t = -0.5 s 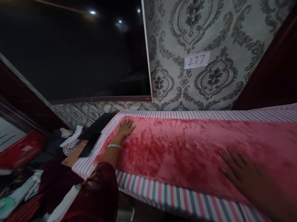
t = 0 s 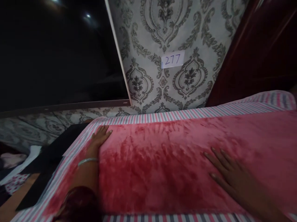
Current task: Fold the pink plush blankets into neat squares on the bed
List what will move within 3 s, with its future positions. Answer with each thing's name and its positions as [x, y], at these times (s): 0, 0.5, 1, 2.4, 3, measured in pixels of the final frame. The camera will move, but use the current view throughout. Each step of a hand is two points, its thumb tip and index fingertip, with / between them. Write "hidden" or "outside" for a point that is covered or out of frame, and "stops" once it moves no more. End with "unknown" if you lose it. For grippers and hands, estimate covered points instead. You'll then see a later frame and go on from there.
right hand: [210, 173]/[204, 153] [206, 167]/[201, 150] [204, 166]/[200, 149] [265, 163]/[261, 148] [292, 153]/[281, 140]

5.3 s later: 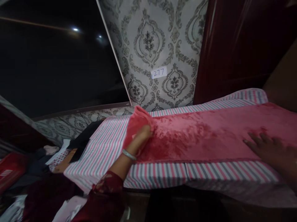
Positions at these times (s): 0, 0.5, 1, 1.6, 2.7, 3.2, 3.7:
pink plush blanket: hidden [209, 137] [202, 137] [192, 131] [202, 134] [197, 143] [200, 143]

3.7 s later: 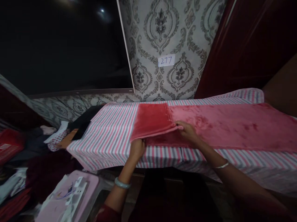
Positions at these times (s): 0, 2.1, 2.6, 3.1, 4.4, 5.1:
pink plush blanket: [202, 125] [188, 119] [188, 120] [191, 115] [181, 122] [189, 122]
right hand: [174, 126]/[171, 128] outside outside [240, 107]/[237, 102] [215, 138]/[205, 131] [216, 138]/[206, 129]

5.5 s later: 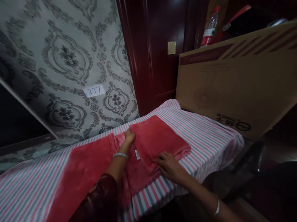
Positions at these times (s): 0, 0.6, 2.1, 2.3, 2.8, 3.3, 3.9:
pink plush blanket: [134, 159] [129, 158] [129, 158] [127, 159] [131, 160] stops
left hand: [135, 132]/[131, 126] [150, 138]/[144, 131] [153, 171]/[155, 171] [155, 165]/[155, 166] [142, 136]/[139, 130] [142, 132]/[140, 128] [149, 133]/[143, 126]
right hand: [160, 166]/[151, 161] [162, 148]/[161, 138] [181, 156]/[172, 150] [176, 154]/[171, 150] [147, 169]/[141, 153] [144, 171]/[140, 155] [149, 123]/[148, 117]

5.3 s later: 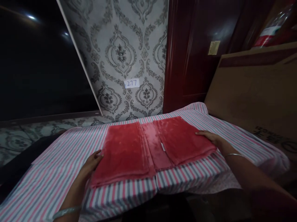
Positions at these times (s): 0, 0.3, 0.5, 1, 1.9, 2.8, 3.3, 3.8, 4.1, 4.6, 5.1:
pink plush blanket: [153, 147] [143, 149] [133, 151] [129, 150] [126, 149] [150, 156] [149, 156] [148, 178] [131, 120] [136, 154] [136, 152]
left hand: [104, 154]/[103, 151] [104, 146]/[103, 143] [105, 138]/[110, 138] [111, 143]/[113, 141] [110, 151]/[109, 142] [113, 148]/[112, 148] [117, 149]/[111, 151] unknown

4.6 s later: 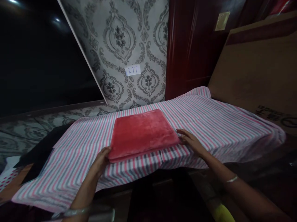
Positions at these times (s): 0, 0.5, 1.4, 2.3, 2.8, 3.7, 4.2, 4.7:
left hand: [114, 147]/[113, 149] [119, 147]/[116, 146] [130, 123]/[126, 120] [138, 138]/[133, 128] [137, 139]/[133, 130] [119, 147]/[115, 149] [126, 158]/[119, 145] [114, 153]/[118, 142]
right hand: [179, 136]/[174, 131] [171, 137]/[171, 129] [149, 118]/[150, 116] [146, 133]/[146, 124] [147, 134]/[146, 125] [175, 134]/[171, 128] [174, 147]/[169, 135] [176, 137]/[168, 129]

